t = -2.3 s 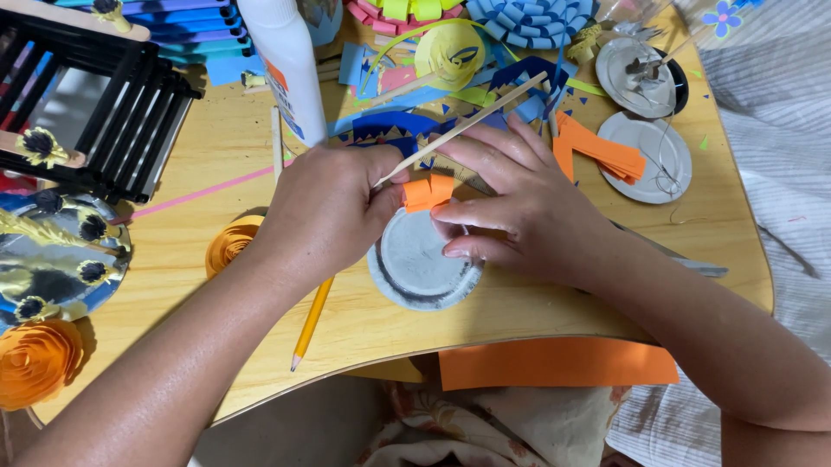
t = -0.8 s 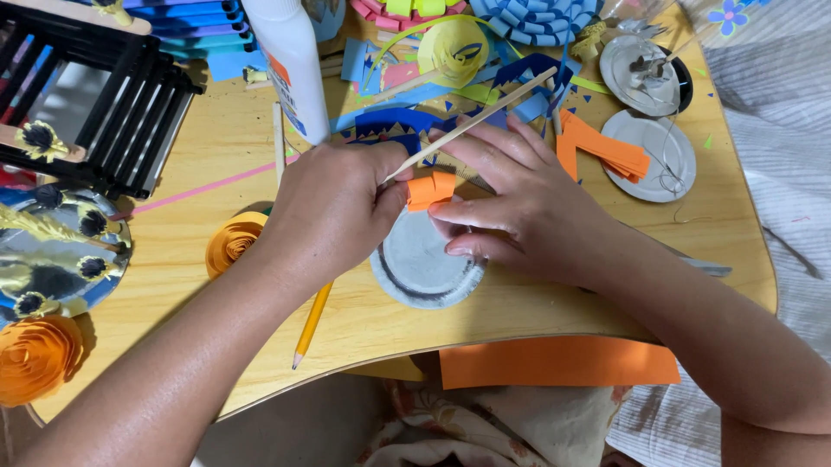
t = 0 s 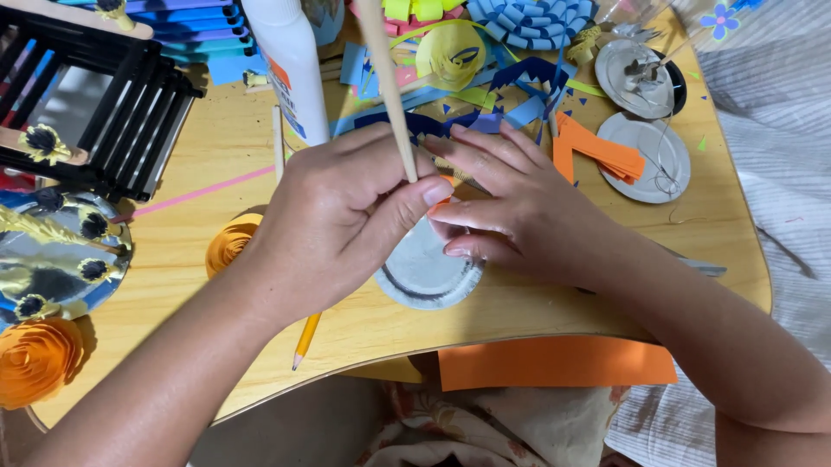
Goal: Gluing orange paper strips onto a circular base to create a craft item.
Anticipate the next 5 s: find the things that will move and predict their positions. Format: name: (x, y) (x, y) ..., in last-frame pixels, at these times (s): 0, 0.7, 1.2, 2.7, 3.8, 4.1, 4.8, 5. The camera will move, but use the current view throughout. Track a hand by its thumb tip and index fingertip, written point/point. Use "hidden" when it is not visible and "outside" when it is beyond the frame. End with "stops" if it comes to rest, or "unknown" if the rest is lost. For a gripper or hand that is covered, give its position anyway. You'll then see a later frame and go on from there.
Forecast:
thin wooden stick: (392, 97) (424, 116) (442, 133) (402, 123) (421, 148) (423, 139) (348, 96) (348, 100)
round metal base with orange paper loops: (428, 256) (427, 256) (429, 255) (429, 255) (429, 255) (428, 255) (426, 240) (453, 215)
left hand: (439, 185)/(436, 196) (437, 186)/(413, 202) (437, 194)/(419, 209) (439, 187)/(432, 191) (435, 192)/(440, 190) (434, 189)/(445, 182) (404, 149)/(388, 174) (387, 127)/(332, 180)
right hand: (446, 244)/(439, 226) (448, 246)/(439, 225) (449, 248)/(438, 217) (445, 219)/(426, 224) (444, 229)/(426, 220) (446, 227)/(429, 222) (451, 243)/(439, 222) (471, 192)/(462, 212)

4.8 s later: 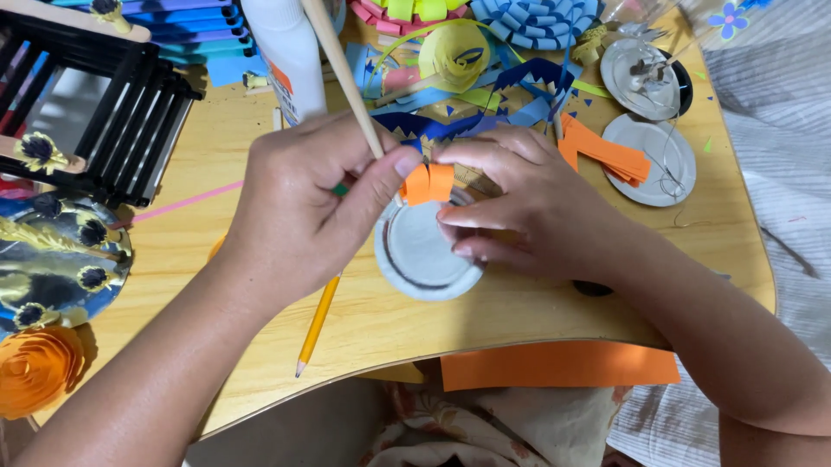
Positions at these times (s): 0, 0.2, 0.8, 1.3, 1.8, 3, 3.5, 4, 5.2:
thin wooden stick: (353, 101) (353, 104) (361, 107) (409, 108) (411, 113) (395, 98) (357, 87) (402, 114) (379, 142)
round metal base with orange paper loops: (430, 244) (457, 219) (464, 213) (463, 212) (464, 213) (464, 212) (457, 212) (444, 225) (452, 240)
left hand: (410, 155)/(394, 180) (393, 132)/(336, 186) (396, 140)/(346, 185) (394, 162)/(347, 212) (398, 163)/(351, 212) (399, 141)/(345, 200) (394, 132)/(356, 182) (393, 163)/(368, 172) (380, 180)/(347, 181)
right hand: (455, 248)/(443, 226) (475, 195)/(467, 215) (473, 227)/(453, 216) (472, 225)/(447, 216) (471, 227)/(444, 216) (465, 226)/(447, 214) (469, 223)/(455, 209) (472, 246)/(457, 227) (615, 120)/(605, 112)

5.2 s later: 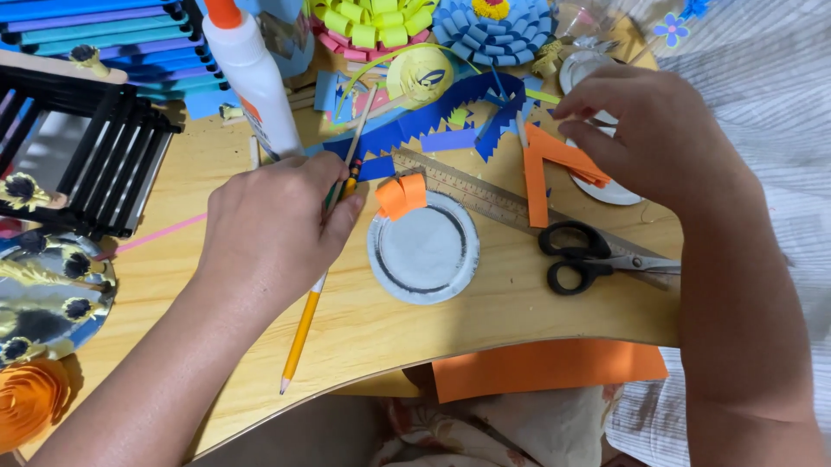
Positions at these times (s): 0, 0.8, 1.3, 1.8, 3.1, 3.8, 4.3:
thin wooden stick: (349, 162) (309, 265) stops
white Elmer's glue bottle: (253, 83) (253, 83) (253, 76) (257, 90) (284, 90) (291, 85) (294, 87)
orange paper strip: (535, 179) (510, 193) (485, 197) (468, 199) (441, 232) stops
left hand: (353, 198)/(322, 201) (336, 137)/(340, 175) (300, 132)/(320, 71) (294, 74)/(286, 91) (370, 161)/(352, 128) (373, 160)/(357, 133) (376, 160)/(356, 134)
right hand: (570, 127)/(561, 120) (513, 176)/(509, 191) (494, 168)/(488, 209) (466, 199)/(459, 194) (451, 248)/(427, 216) stops

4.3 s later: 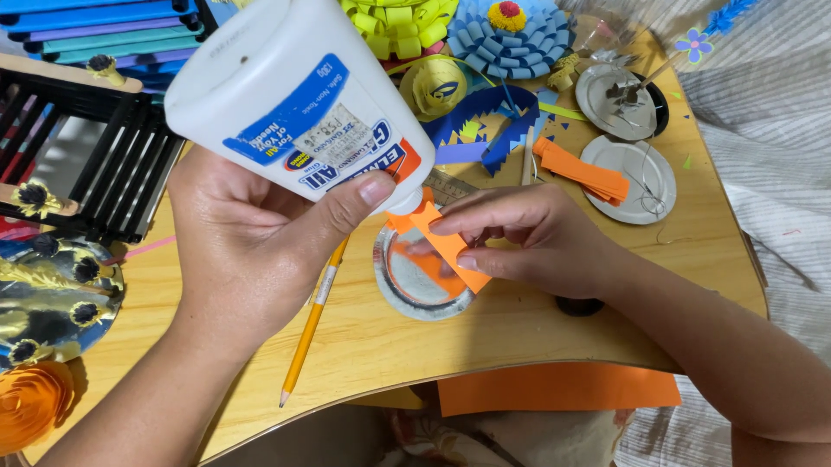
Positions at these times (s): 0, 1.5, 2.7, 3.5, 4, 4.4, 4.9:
white Elmer's glue bottle: (305, 104) (312, 112) (317, 124) (348, 140) (350, 146) (331, 130) (265, 135)
orange paper strip: (451, 246) (452, 248) (459, 261) (456, 302) (452, 301) stops
left hand: (386, 177)/(367, 151) (399, 190)/(378, 153) (373, 188)/(354, 153) (392, 197)/(380, 170) (396, 201)/(380, 170) (380, 194)/(367, 150) (288, 116)/(288, 152)
right hand: (462, 261)/(436, 231) (463, 260)/(437, 224) (476, 276)/(455, 266) (475, 323)/(439, 313) (476, 324)/(437, 313) (474, 326)/(436, 311) (480, 294)/(436, 291)

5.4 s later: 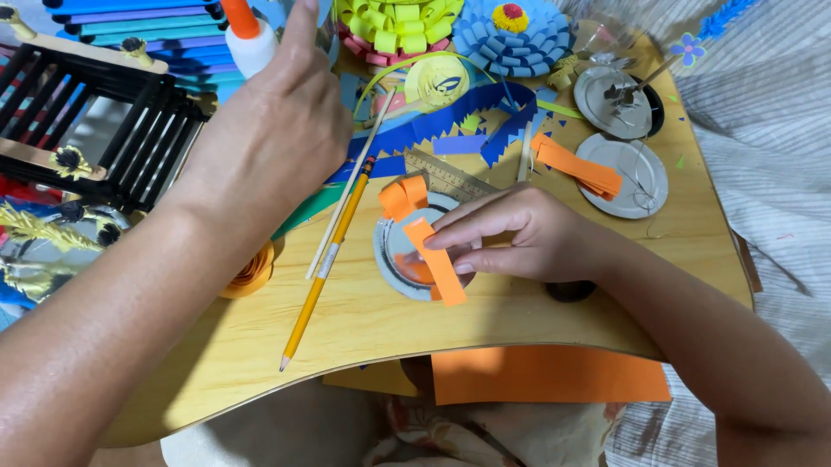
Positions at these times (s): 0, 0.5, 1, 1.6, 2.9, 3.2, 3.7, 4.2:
white Elmer's glue bottle: (262, 67) (265, 57) (276, 84) stops
orange paper strip: (435, 261) (438, 237) (449, 181) (455, 212) (449, 241) (448, 241) (447, 241) (444, 233)
left hand: (291, 110)/(293, 110) (300, 118)/(308, 111) (410, 147)/(419, 146) (429, 238)/(441, 232) (436, 255)/(424, 254) (436, 250)/(425, 250) (435, 252)/(422, 249) (433, 245)/(421, 246)
right hand: (459, 268)/(432, 245) (463, 258)/(437, 216) (478, 207)/(457, 160) (490, 207)/(515, 184) (471, 244)/(443, 159) (470, 246)/(443, 163) (469, 252)/(442, 164) (470, 235)/(444, 151)

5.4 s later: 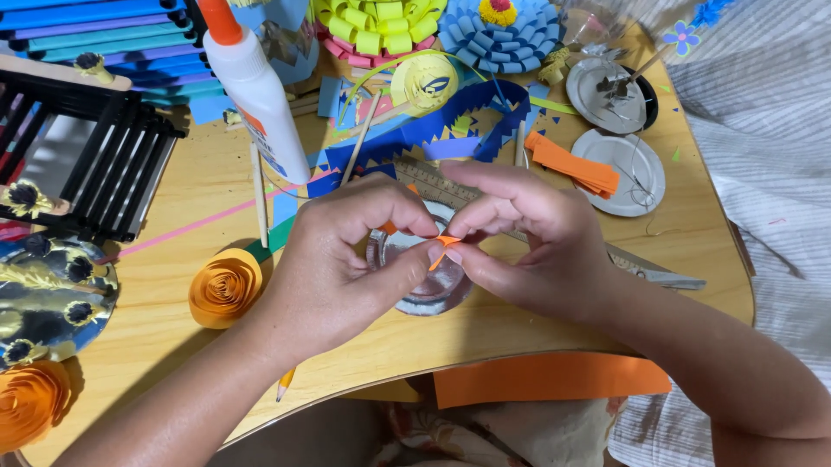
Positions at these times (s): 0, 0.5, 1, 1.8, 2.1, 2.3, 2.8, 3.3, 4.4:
orange paper strip: (443, 246) (441, 248) (440, 257) (439, 261) (447, 226) (446, 233) (443, 231) (430, 214) (436, 225)
left hand: (438, 247)/(433, 238) (435, 244)/(433, 243) (434, 247)/(430, 256) (436, 249)/(434, 255) (417, 246)/(440, 212) (440, 260)/(441, 226) (441, 246)/(436, 214) (434, 236)/(426, 204) (430, 244)/(428, 218)
right hand: (449, 253)/(449, 173) (447, 251)/(447, 172) (451, 245)/(444, 180) (447, 252)/(434, 176) (468, 206)/(464, 124) (458, 215)/(459, 133) (454, 218)/(454, 207) (453, 206)/(451, 156) (458, 204)/(454, 215)

